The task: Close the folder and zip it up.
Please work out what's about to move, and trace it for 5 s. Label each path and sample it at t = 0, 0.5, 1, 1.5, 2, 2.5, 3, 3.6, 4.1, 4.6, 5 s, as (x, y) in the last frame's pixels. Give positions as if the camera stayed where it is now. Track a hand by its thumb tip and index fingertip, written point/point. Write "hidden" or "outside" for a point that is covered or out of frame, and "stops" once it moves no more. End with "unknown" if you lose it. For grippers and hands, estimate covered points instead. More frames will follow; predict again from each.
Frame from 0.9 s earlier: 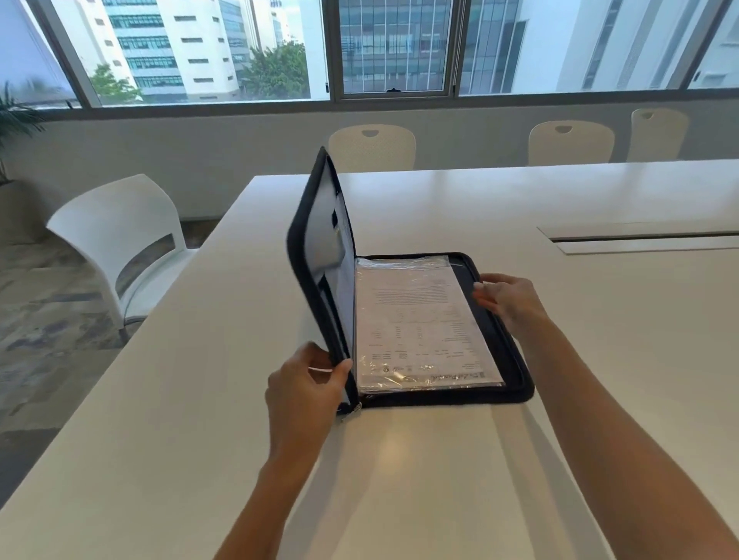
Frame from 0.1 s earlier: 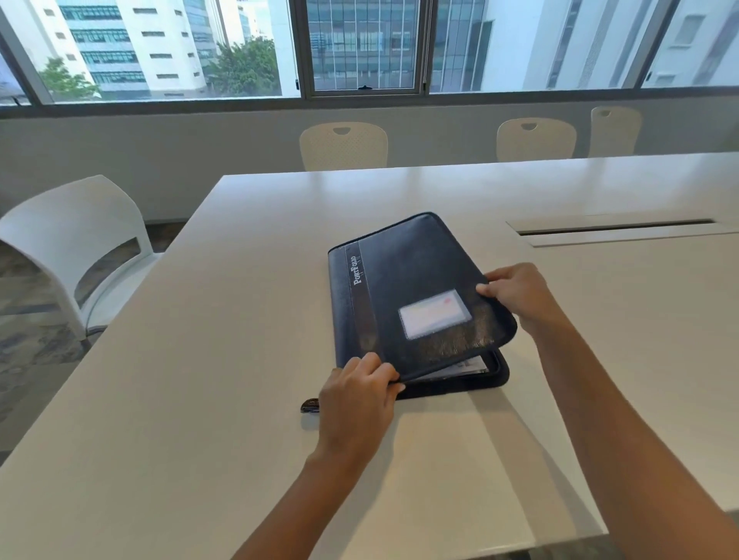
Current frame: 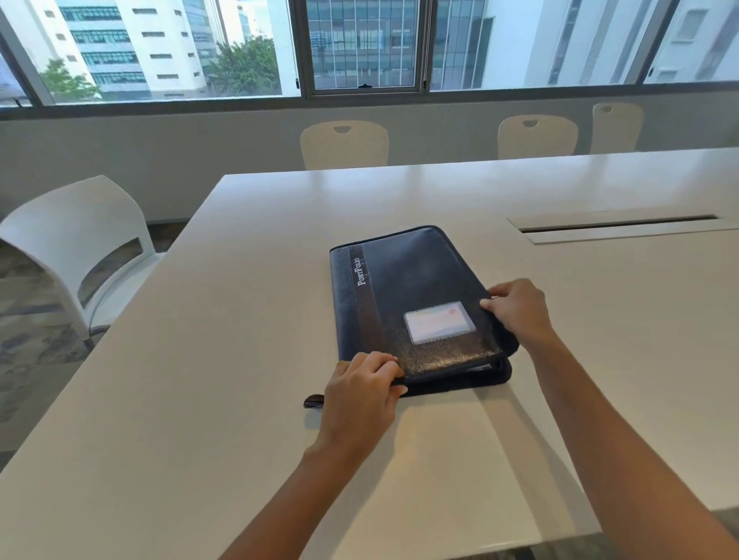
black zippered portfolio folder: (416, 309) (407, 314) (405, 315) (402, 316) (405, 315) (410, 317) (414, 314) (417, 317) (417, 318) (416, 318) (411, 321)
left hand: (403, 389)/(400, 378) (392, 394)/(391, 361) (331, 408)/(336, 391) (333, 400)/(342, 402) (331, 396)/(340, 396) (342, 399)/(341, 392) (450, 385)/(448, 352) (443, 384)/(441, 356) (447, 393)/(447, 367) (482, 294)/(484, 282) (480, 291)/(472, 289)
right hand: (482, 302)/(482, 296) (457, 340)/(463, 326) (374, 405)/(378, 387) (341, 413)/(351, 420) (383, 405)/(384, 416) (480, 385)/(479, 396) (479, 389)/(480, 402) (524, 381)/(523, 390) (502, 325)/(502, 330) (493, 320)/(489, 323) (495, 316)/(493, 321)

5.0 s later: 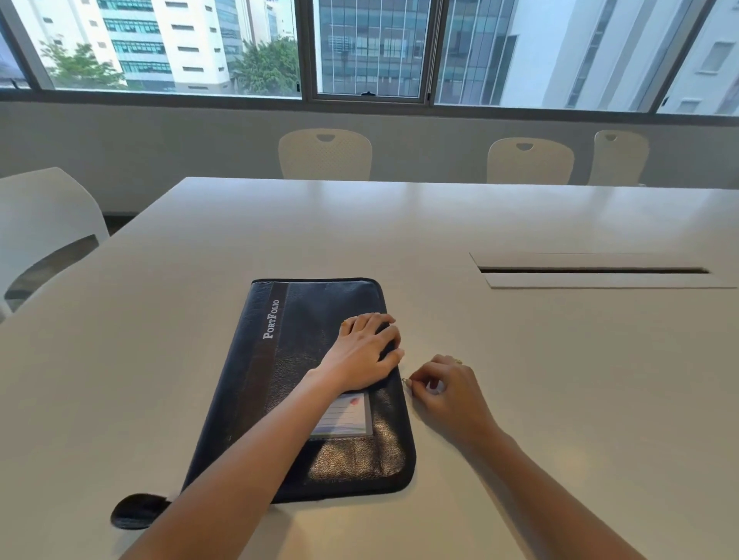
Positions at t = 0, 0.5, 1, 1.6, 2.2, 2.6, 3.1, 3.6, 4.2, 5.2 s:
black zippered portfolio folder: (312, 379) (315, 380) (320, 369) (327, 365) (325, 363) (318, 360) (315, 360) (319, 359) (322, 376) (257, 364)
left hand: (401, 349)/(397, 342) (399, 347)/(392, 339) (385, 318)/(386, 315) (335, 274)/(328, 275) (300, 273)/(289, 269) (266, 284)/(252, 289) (263, 282)/(257, 283) (263, 284)/(255, 288) (258, 325)/(235, 329) (195, 338)/(171, 342)
right hand: (409, 383)/(408, 389) (395, 312)/(396, 315) (383, 288)/(383, 291) (387, 278)/(385, 278) (334, 266)/(335, 271) (327, 270)/(326, 272) (263, 265)/(265, 265) (269, 270)/(269, 271) (351, 330)/(380, 317) (316, 340)/(331, 338)

